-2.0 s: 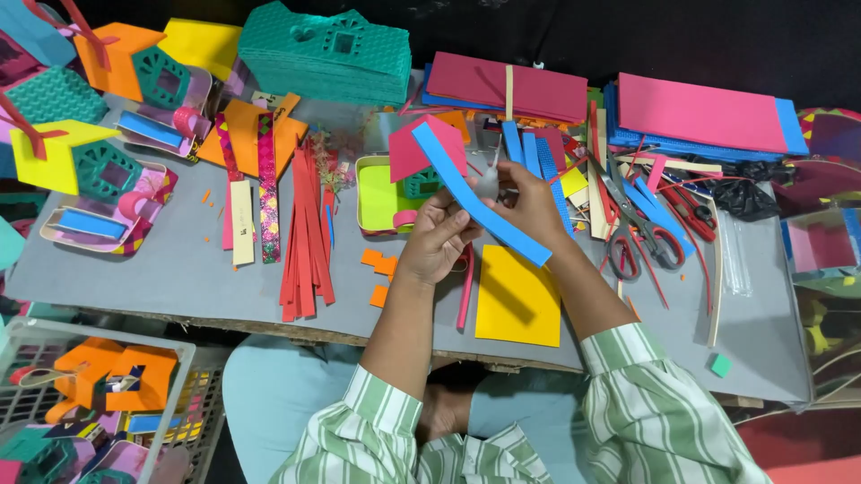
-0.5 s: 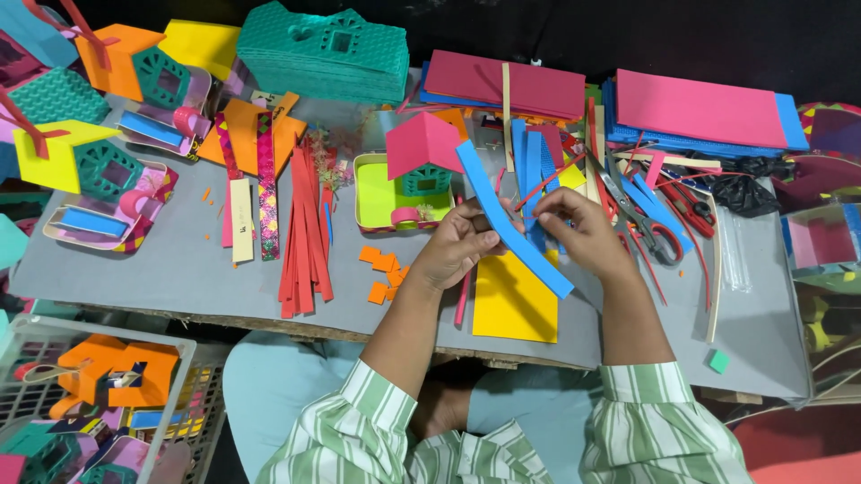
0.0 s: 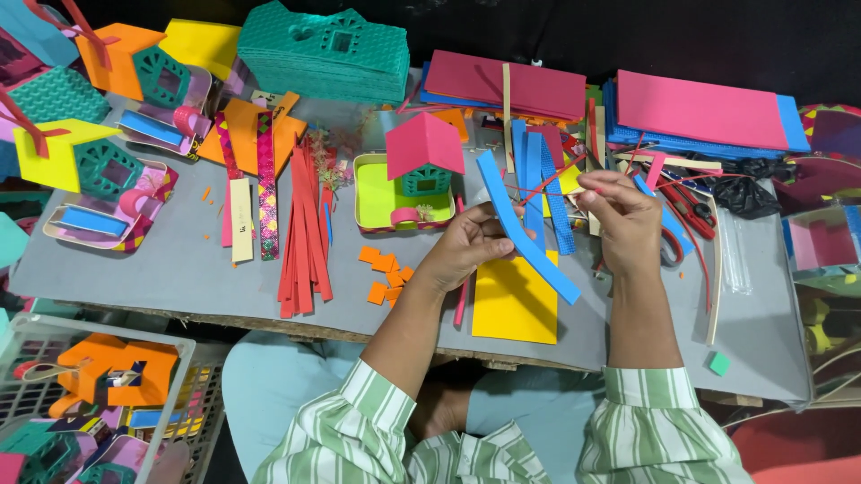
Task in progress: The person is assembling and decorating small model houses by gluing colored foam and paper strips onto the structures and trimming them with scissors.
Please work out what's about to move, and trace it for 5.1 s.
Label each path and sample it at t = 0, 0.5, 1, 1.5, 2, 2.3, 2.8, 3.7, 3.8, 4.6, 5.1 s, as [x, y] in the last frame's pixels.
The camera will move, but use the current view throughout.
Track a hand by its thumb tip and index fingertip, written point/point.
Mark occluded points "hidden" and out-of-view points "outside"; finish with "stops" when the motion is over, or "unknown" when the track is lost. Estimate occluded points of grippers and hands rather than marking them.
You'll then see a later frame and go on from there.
thin red foam strip: [545, 192] [571, 213] [546, 231] [545, 230] [542, 230] [543, 230] [548, 232] [544, 237] [544, 237] stops
left hand: [513, 245]/[520, 210] [525, 253]/[527, 216] stops
right hand: [580, 193]/[582, 180] [565, 214]/[575, 199] [535, 235]/[547, 225] [536, 232]/[545, 226] [535, 229]/[540, 227] [537, 231]/[540, 227] [557, 234]/[556, 210] [549, 241]/[542, 236] [544, 246]/[542, 237] [537, 239]/[535, 235] [538, 239]/[536, 235]

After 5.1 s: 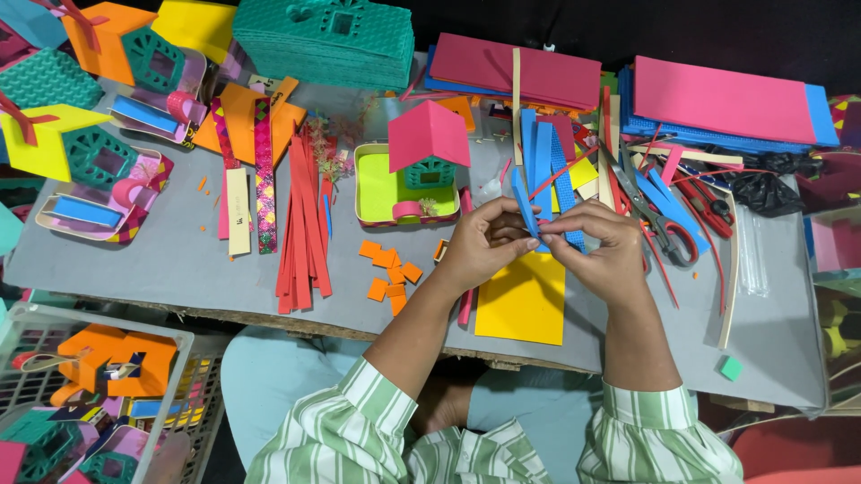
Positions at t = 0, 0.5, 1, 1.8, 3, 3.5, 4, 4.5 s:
long blue foam strip: [529, 218] [528, 218] [527, 218] [536, 227] [559, 227] [503, 256] [513, 259] [513, 259]
thin red foam strip: [549, 225] [549, 223] [549, 223] [552, 227] [521, 215] [529, 223] [538, 232] [538, 232]
thin red foam strip: [561, 172] [561, 172] [561, 172] [561, 172] [561, 172] [561, 172] [545, 185] [543, 220]
left hand: [537, 245]/[534, 209] [539, 245]/[534, 207] [539, 245]/[535, 208] [538, 244]/[538, 212] [472, 202]/[479, 178] [449, 199]/[465, 193] [433, 203]/[457, 197] [431, 198]/[451, 193]
right hand: [547, 232]/[545, 228] [548, 231]/[544, 228] [546, 232]/[544, 227] [552, 235]/[556, 226] [560, 239]/[575, 224] [515, 265]/[527, 259] [553, 192]/[548, 182] [623, 183]/[630, 173]

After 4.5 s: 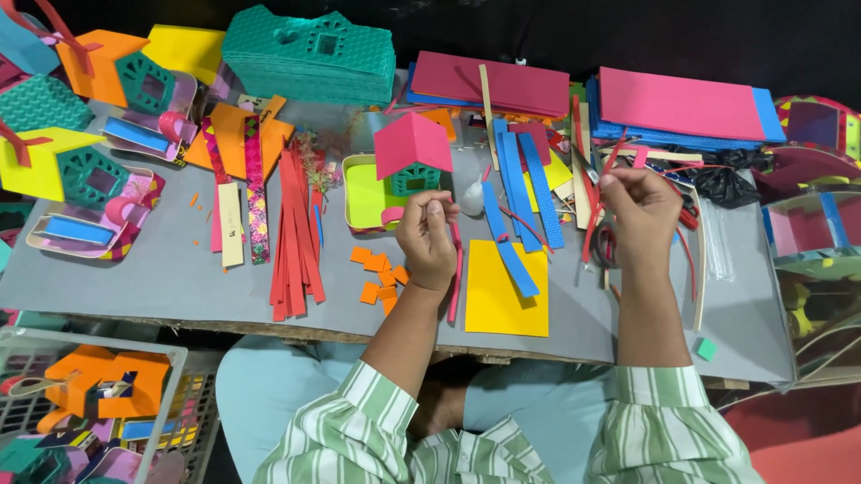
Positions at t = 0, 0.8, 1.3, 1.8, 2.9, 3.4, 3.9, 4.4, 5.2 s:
small green foam square: [705, 348] [705, 348] [712, 349] [525, 232] [439, 193] [465, 202] [457, 198] [471, 206] [473, 203]
thin red foam strip: [535, 216] [536, 275] stops
black-and-white patterned strip with cream back: [488, 117] [488, 117] [488, 117] [488, 117] [488, 117] [488, 117] [488, 117] [490, 109] [570, 127]
left hand: [430, 200]/[448, 195] [471, 223]/[480, 215] [462, 219]/[472, 212] [510, 231]/[513, 216] [434, 198]/[437, 175] [463, 204]/[464, 193] [453, 199]/[451, 187] [467, 208]/[469, 200] [474, 207]/[474, 198]
right hand: [604, 181]/[610, 171] [718, 269]/[719, 261] [704, 362]/[715, 356] [533, 233]/[531, 221] [501, 215]/[493, 173] [591, 197]/[593, 184] [577, 211]/[587, 194] [489, 156]/[479, 134] [566, 135]/[579, 118]

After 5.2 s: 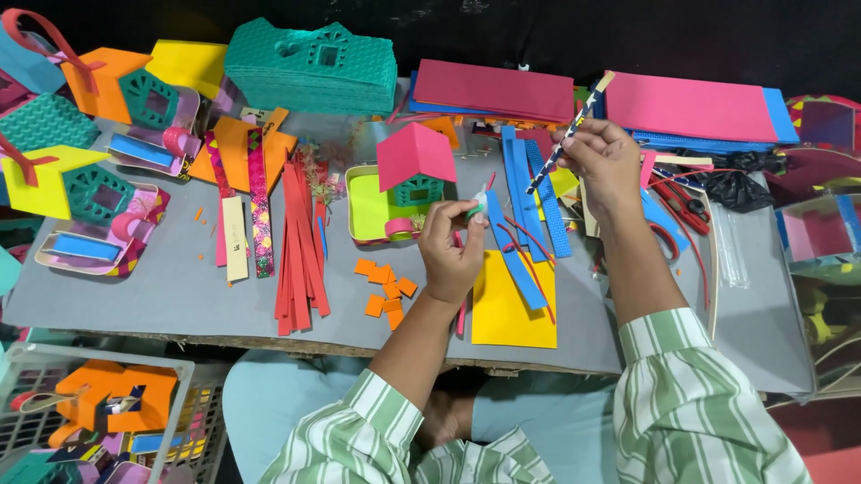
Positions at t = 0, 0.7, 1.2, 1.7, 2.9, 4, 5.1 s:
small green foam square: [475, 210] [494, 215] [508, 220] [517, 230] [480, 213] [497, 219] [498, 221]
black-and-white patterned strip with cream back: [570, 132] [578, 159] [600, 169] [584, 176] [570, 179] stops
dark blue patterned strip with cream back: [673, 160] [673, 160] [673, 160] [673, 160] [673, 160] [683, 163] [615, 142]
left hand: [476, 213]/[476, 204] [493, 217]/[493, 204] [500, 221]/[503, 212] [509, 234]/[513, 219] [475, 215]/[473, 208] [493, 225]/[494, 214] [492, 224]/[496, 216]
right hand: [568, 140]/[581, 122] [561, 194]/[576, 182] [554, 214]/[554, 205] [536, 233]/[535, 219] [616, 202]/[617, 189] [722, 165]/[722, 154] [590, 203]/[596, 196]

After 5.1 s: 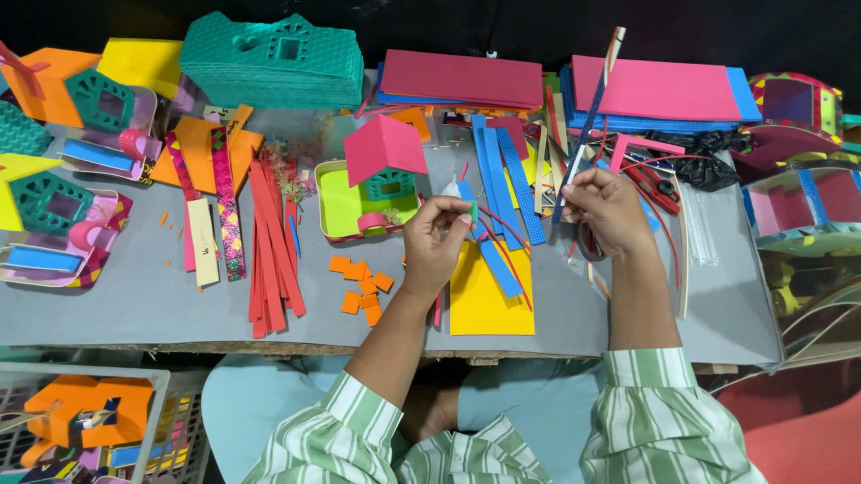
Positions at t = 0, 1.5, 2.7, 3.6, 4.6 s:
white glue bottle: [452, 192] [535, 164] [573, 172] [588, 186] [586, 187]
dark blue patterned strip with cream back: [588, 128] [480, 176] stops
left hand: [468, 216]/[471, 207] [475, 217]/[474, 210] [457, 210]/[449, 197] [478, 216]/[474, 206] [478, 216]/[475, 206]
right hand: [567, 190]/[573, 183] [533, 176]/[533, 161] [585, 169]/[570, 156] [588, 187]/[575, 171] [586, 188]/[575, 176]

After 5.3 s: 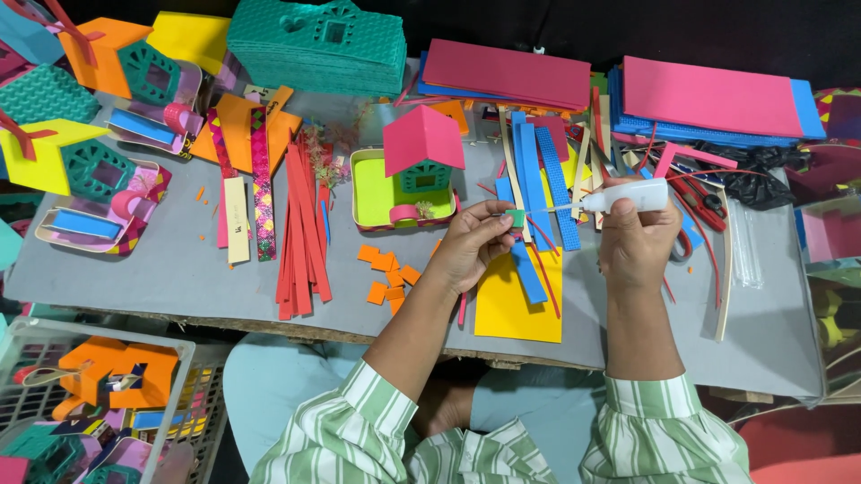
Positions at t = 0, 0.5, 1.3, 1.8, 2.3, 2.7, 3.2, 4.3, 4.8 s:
left hand: [507, 217]/[511, 206] [506, 214]/[515, 196] [510, 217]/[508, 189] [512, 218]/[510, 191] [513, 219]/[511, 192] [514, 220]/[512, 192] [514, 221]/[512, 193] [520, 230]/[509, 203] [518, 228]/[506, 202]
right hand: [627, 195]/[617, 181] [632, 202]/[618, 189] [622, 203]/[607, 190] [621, 203]/[607, 191] [629, 199]/[617, 188] [626, 202]/[615, 190] [629, 200]/[620, 188] [648, 191]/[625, 178] [641, 192]/[622, 183]

